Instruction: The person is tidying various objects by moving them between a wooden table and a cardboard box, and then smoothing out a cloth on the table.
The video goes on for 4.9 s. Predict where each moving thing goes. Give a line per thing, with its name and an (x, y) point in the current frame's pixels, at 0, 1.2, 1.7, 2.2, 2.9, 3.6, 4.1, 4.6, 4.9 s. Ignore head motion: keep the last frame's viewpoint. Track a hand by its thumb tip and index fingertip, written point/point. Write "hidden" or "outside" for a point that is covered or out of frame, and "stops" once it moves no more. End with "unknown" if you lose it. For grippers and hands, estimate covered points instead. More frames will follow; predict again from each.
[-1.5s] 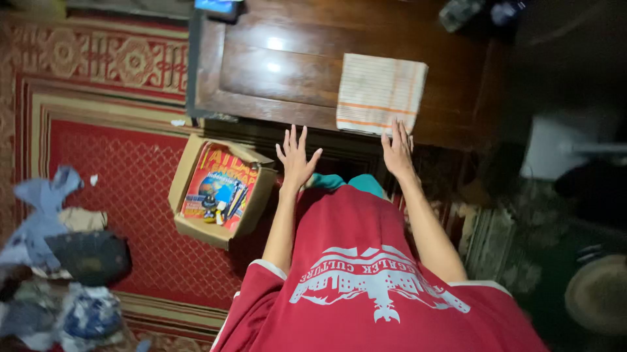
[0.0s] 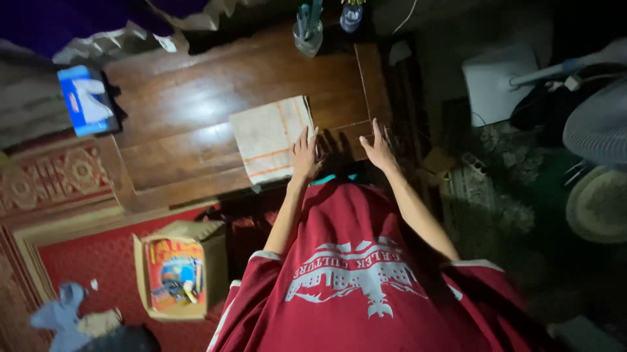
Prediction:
thin black pen: hidden hidden hidden hidden (337, 39) (366, 33) (363, 85) (355, 144) (322, 180)
left hand: (328, 157)/(315, 127) (355, 161)/(351, 126) (344, 150)/(351, 125) (358, 144)/(348, 115) (323, 70)/(322, 44) (328, 71)/(316, 53) (346, 101)/(343, 97) (339, 156)/(338, 153) (314, 187)/(312, 185)
right hand: (360, 138)/(377, 116) (390, 128)/(405, 119) (391, 127)/(405, 121) (393, 118)/(408, 103) (336, 53)/(338, 37) (379, 32)/(375, 34) (379, 78)/(374, 79) (366, 124)/(366, 127) (335, 151)/(335, 153)

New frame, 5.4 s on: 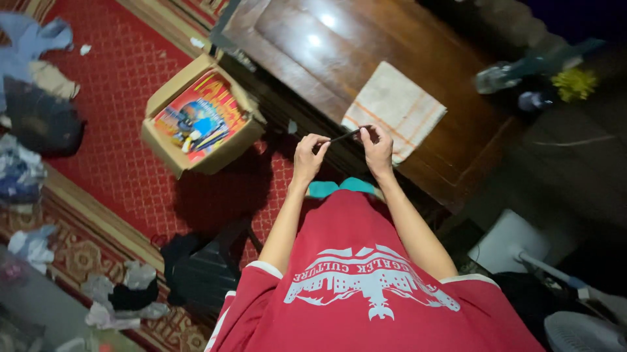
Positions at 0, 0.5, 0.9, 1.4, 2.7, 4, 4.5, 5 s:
thin black pen: (343, 136) (265, 138) (215, 143) (202, 141) (211, 151) stops
long teal ruler: (554, 59) (554, 59) (554, 59) (554, 59) (554, 59) (554, 59) (557, 100) (507, 121)
left hand: (328, 143)/(327, 141) (211, 142)/(211, 140) (145, 143)/(142, 143) (146, 134)/(138, 128) (331, 143)/(333, 134) (503, 85)/(513, 76) (497, 87)/(501, 80) (501, 74)/(503, 78)
right hand: (363, 128)/(360, 128) (238, 118)/(240, 114) (177, 120)/(179, 116) (204, 102)/(207, 89) (399, 190)/(399, 187) (561, 99)/(576, 91) (624, 82)/(621, 82) (583, 120)/(582, 119)

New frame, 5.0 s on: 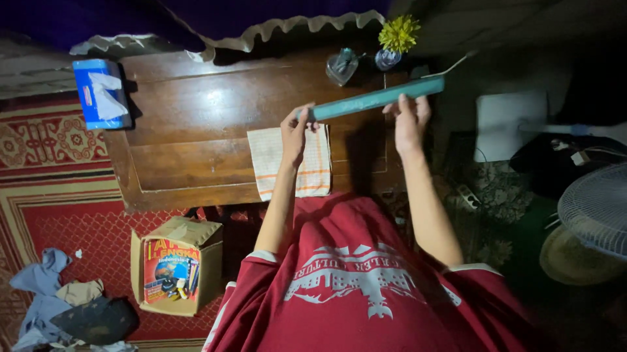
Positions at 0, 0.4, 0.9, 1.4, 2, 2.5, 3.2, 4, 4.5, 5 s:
long teal ruler: (370, 100) (332, 130) (276, 163) (203, 203) (187, 214) (169, 238) (166, 299) (152, 292) (140, 292) (140, 285)
left hand: (307, 110)/(314, 105) (285, 149)/(289, 152) (238, 188)/(234, 187) (181, 223)/(176, 225) (172, 238)/(170, 237) (160, 265)/(156, 268) (167, 327)/(164, 331) (155, 321)/(148, 322) (139, 320)/(137, 321) (147, 315)/(132, 311)
right hand: (403, 93)/(402, 91) (381, 114)/(386, 109) (312, 142)/(313, 138) (224, 187)/(222, 185) (198, 200)/(196, 200) (175, 221)/(173, 220) (156, 282)/(157, 277) (134, 268)/(134, 267) (123, 277)/(127, 271) (126, 273)/(127, 265)

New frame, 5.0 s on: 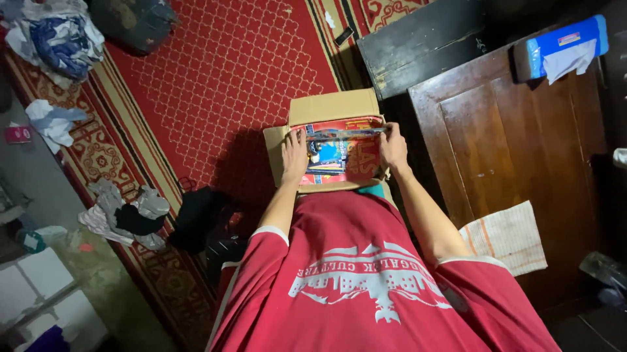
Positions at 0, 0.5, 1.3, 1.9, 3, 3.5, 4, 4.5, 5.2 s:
purple pen: hidden hidden hidden hidden hidden outside outside outside (575, 284)
left hand: (301, 150)/(300, 130) (316, 158)/(307, 130) (394, 179)/(405, 149) (465, 214)/(483, 196) (569, 274)/(579, 250) (610, 294)/outside (607, 295)/outside (621, 310)/outside (562, 283)/(565, 278)
right hand: (382, 133)/(386, 126) (381, 146)/(391, 121) (454, 191)/(478, 170) (504, 245)/(528, 241) (584, 324)/(578, 314) outside outside outside (588, 288)/(585, 283)

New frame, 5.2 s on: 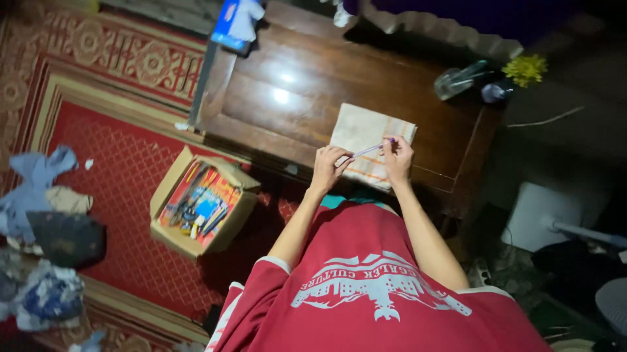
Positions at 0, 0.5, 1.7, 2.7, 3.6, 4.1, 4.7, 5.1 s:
purple pen: (369, 150) (284, 179) (213, 242) (219, 223) (219, 217) stops
left hand: (353, 160)/(350, 155) (263, 197)/(262, 197) (181, 268)/(177, 267) (183, 237)/(182, 233) (161, 240)/(149, 230) (172, 240)/(154, 227) (203, 244)/(183, 223) (261, 222)/(244, 201)
right hand: (386, 140)/(384, 138) (285, 175)/(287, 176) (198, 239)/(203, 235) (189, 216)/(191, 214) (191, 204)/(188, 191) (203, 214)/(196, 187) (272, 222)/(282, 195) (330, 214)/(345, 188)

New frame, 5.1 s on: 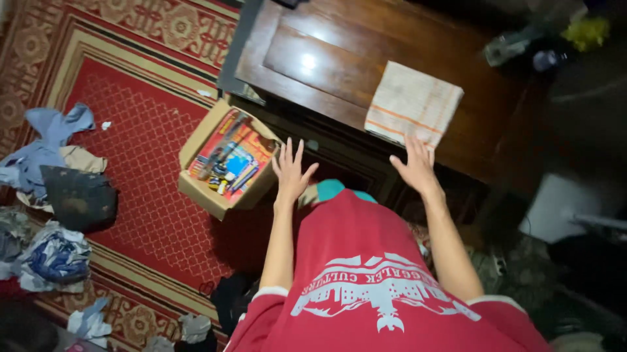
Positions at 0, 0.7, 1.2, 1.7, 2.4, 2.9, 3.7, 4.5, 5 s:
blue folding ruler with green spots: (524, 37) (524, 37) (524, 37) (524, 37) (562, 38) (609, 26) (528, 53) (394, 72) (352, 76)
left hand: (316, 165)/(301, 141) (412, 116)/(408, 87) (459, 82)/(467, 54) (511, 48)/(523, 23) (574, 25)/(584, 10) (579, 19)/(586, 4) (534, 27)/(529, 23) (378, 74)/(376, 66) (331, 83)/(333, 89)
right hand: (391, 159)/(407, 132) (472, 138)/(499, 121) (503, 120)/(530, 110) (547, 64)/(565, 56) (614, 12)/(621, 1) outside (589, 28)/(594, 27) (424, 45)/(428, 33) (368, 46)/(366, 37)

